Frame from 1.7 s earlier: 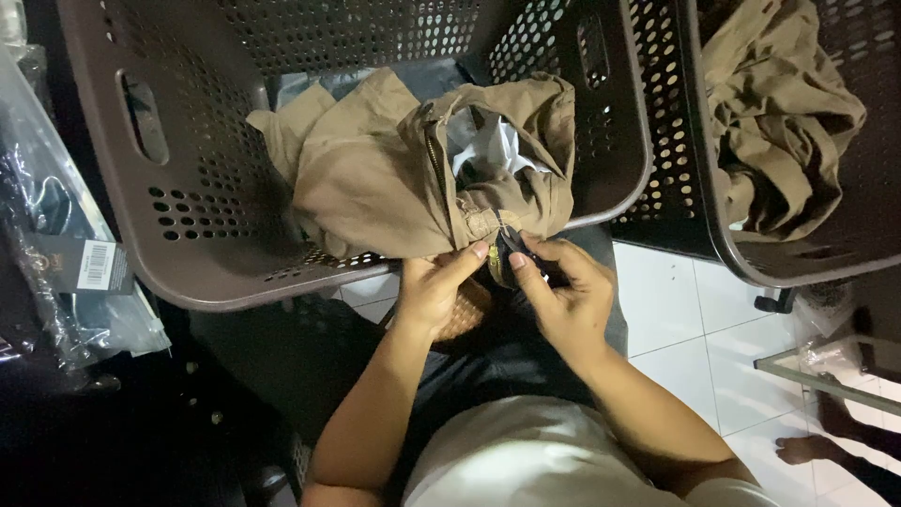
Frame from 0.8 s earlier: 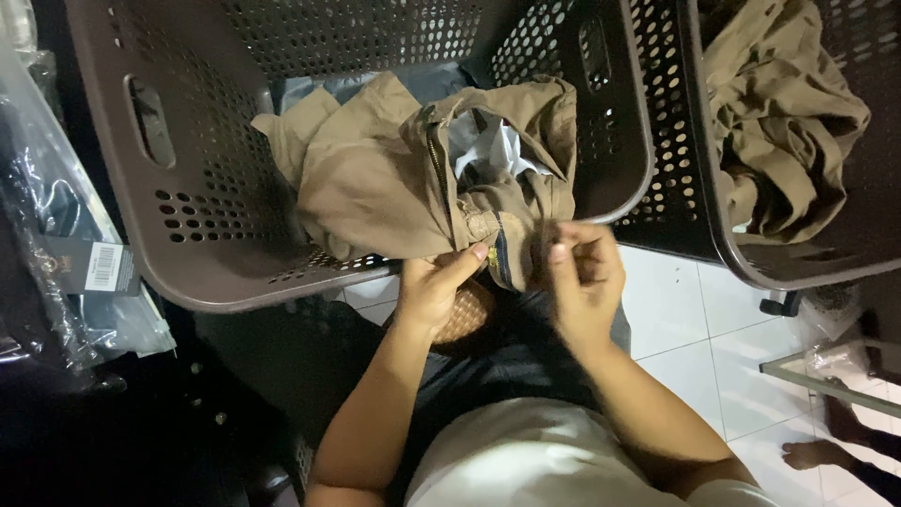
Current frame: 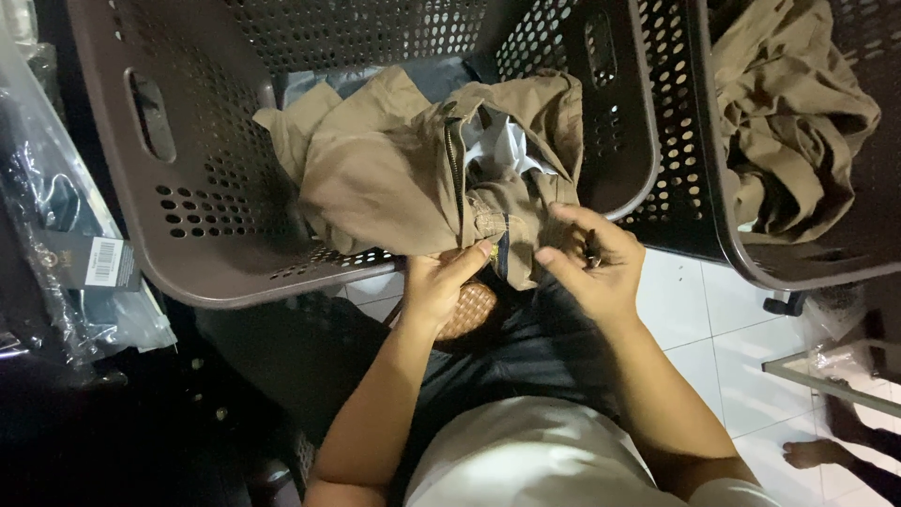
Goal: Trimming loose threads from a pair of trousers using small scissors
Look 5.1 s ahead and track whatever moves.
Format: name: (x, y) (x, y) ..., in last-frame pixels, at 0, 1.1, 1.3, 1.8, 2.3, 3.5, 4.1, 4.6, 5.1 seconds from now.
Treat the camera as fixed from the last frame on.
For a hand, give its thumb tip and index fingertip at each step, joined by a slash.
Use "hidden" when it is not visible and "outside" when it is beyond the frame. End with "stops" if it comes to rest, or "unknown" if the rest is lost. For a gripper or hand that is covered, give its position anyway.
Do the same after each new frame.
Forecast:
small black thread scissors: (588, 248) (531, 255) (516, 268) (536, 248) (597, 239) (510, 267) (553, 254) (518, 250) (510, 253)
right hand: (533, 250)/(554, 217) (510, 239)/(515, 234) (513, 243)/(510, 235) (517, 240)/(523, 233) (538, 236)/(578, 246) (503, 232)/(507, 252) (551, 255)/(541, 259) (509, 257)/(515, 235) (488, 234)/(489, 226)

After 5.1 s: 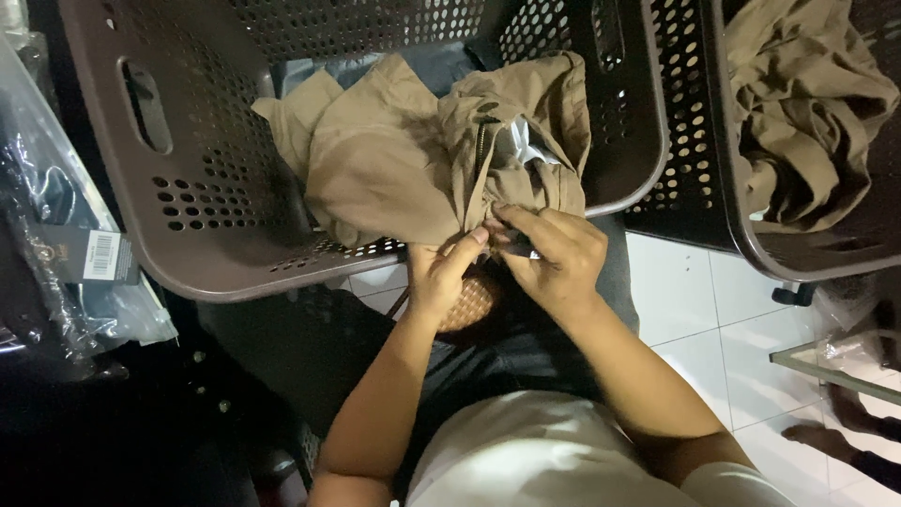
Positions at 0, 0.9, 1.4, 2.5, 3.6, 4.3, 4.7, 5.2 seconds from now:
small black thread scissors: (517, 241) (543, 221) (519, 222) (515, 230) (548, 223) (522, 250) (523, 264) (553, 230)
right hand: (494, 221)/(496, 213) (537, 227)/(542, 199) (519, 229)/(518, 209) (529, 234)/(521, 217) (523, 218)/(517, 228) (508, 223)/(502, 221) (518, 241)/(505, 239) (538, 231)/(545, 207)

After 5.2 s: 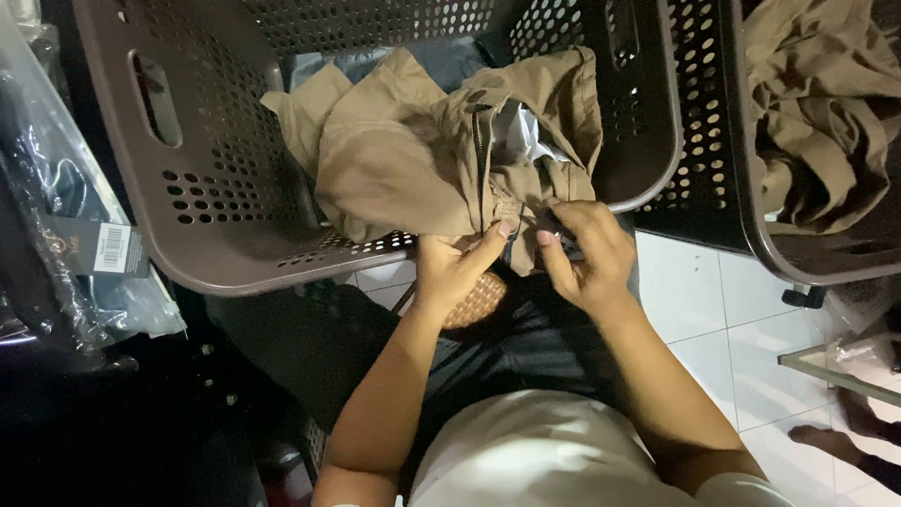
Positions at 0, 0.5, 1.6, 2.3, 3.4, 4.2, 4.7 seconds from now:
small black thread scissors: (558, 228) (524, 221) (526, 244) (534, 242) (564, 225) (561, 199) (525, 221)
left hand: (503, 234)/(496, 206) (503, 238)/(497, 208) (492, 245)/(498, 221) (493, 245)/(496, 216) (490, 244)/(499, 227) (490, 248)/(496, 222) (489, 243)/(496, 216)
right hand: (543, 229)/(550, 205) (526, 227)/(525, 207) (517, 221)/(508, 213) (521, 218)/(505, 214) (523, 220)/(527, 204) (564, 211)/(553, 186) (527, 232)/(526, 210)

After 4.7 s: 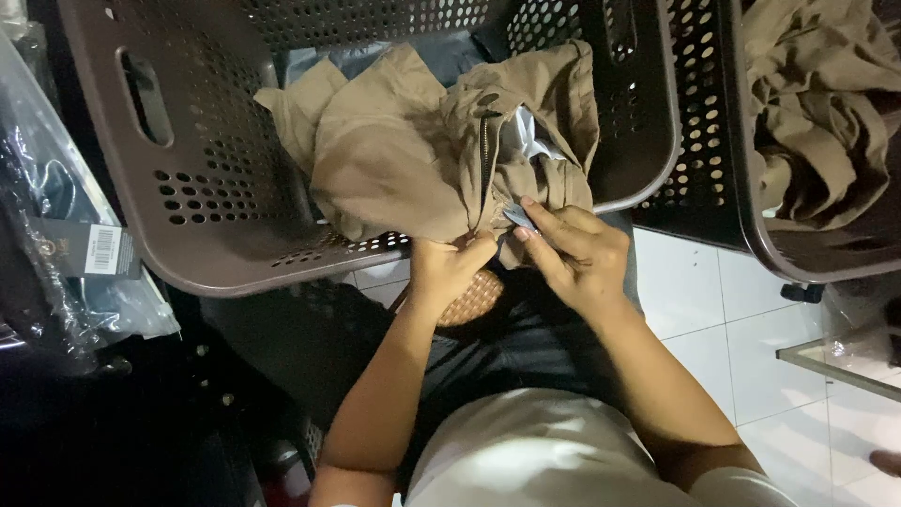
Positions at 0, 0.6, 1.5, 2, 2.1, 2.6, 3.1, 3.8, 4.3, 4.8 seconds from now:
small black thread scissors: (522, 220) (531, 224) (527, 214) (524, 240) (525, 241) (547, 224) (543, 216) (550, 214) (542, 207) (569, 203)
left hand: (486, 242)/(493, 214) (486, 247)/(491, 215) (486, 244)/(491, 213) (487, 245)/(496, 222) (492, 244)/(499, 231) (487, 241)/(499, 232) (492, 245)/(501, 224) (489, 247)/(498, 230) (489, 247)/(499, 225) (488, 247)/(499, 234)
right hand: (524, 231)/(523, 208) (524, 227)/(521, 207) (529, 223)/(523, 203) (514, 219)/(512, 217) (518, 223)/(513, 218) (514, 226)/(516, 214) (521, 211)/(518, 203) (516, 219)/(521, 211) (526, 208)/(519, 209) (534, 209)/(533, 204)

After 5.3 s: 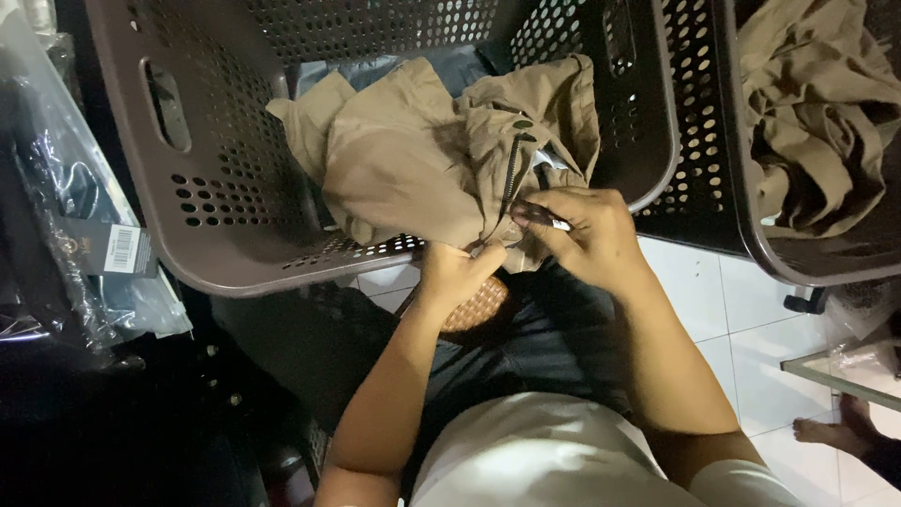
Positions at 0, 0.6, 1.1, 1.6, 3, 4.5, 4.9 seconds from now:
small black thread scissors: (542, 217) (540, 210) (528, 225) (525, 223) (557, 224) (520, 236) (563, 224)
left hand: (498, 248)/(504, 223) (502, 230)/(502, 206) (494, 227)/(502, 202) (494, 228)/(502, 206) (494, 224)/(495, 205) (494, 228)/(495, 211) (493, 236)/(495, 213)
right hand: (526, 218)/(524, 213) (519, 210)/(516, 220) (538, 233)/(533, 221) (533, 234)/(536, 227) (545, 225)/(549, 211) (518, 235)/(530, 225) (560, 231)/(559, 206)

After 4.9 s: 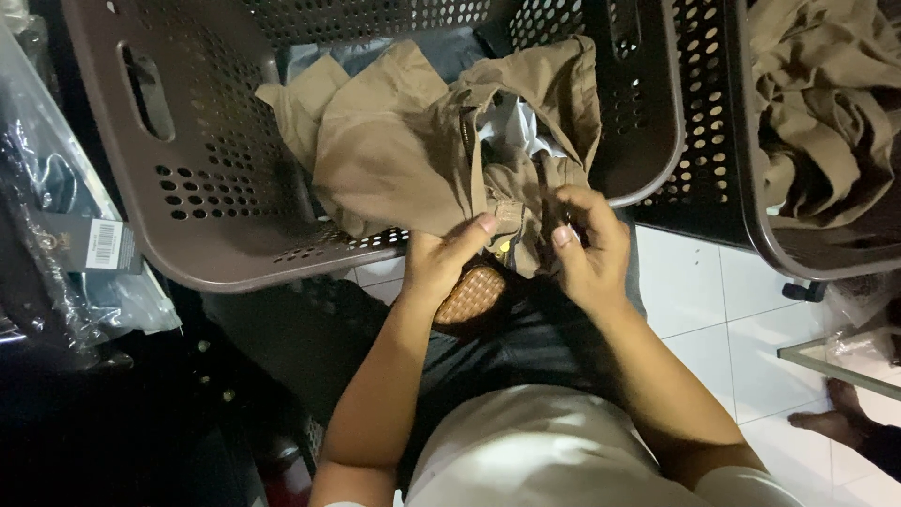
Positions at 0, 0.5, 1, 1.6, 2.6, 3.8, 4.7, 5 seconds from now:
small black thread scissors: (559, 215) (536, 229) (529, 225) (524, 226) (528, 224) (526, 236) (525, 228) (568, 210)
left hand: (487, 228)/(489, 205) (488, 228)/(492, 210) (492, 228)/(497, 214) (490, 224)/(497, 211) (487, 217)/(490, 197) (489, 218)/(494, 201) (487, 222)/(493, 224) (486, 219)/(488, 221)
right hand: (556, 223)/(555, 197) (534, 231)/(536, 206) (531, 231)/(532, 210) (530, 238)/(526, 214) (527, 229)/(530, 209) (525, 240)/(517, 229) (517, 223)/(518, 211) (536, 206)/(536, 203)

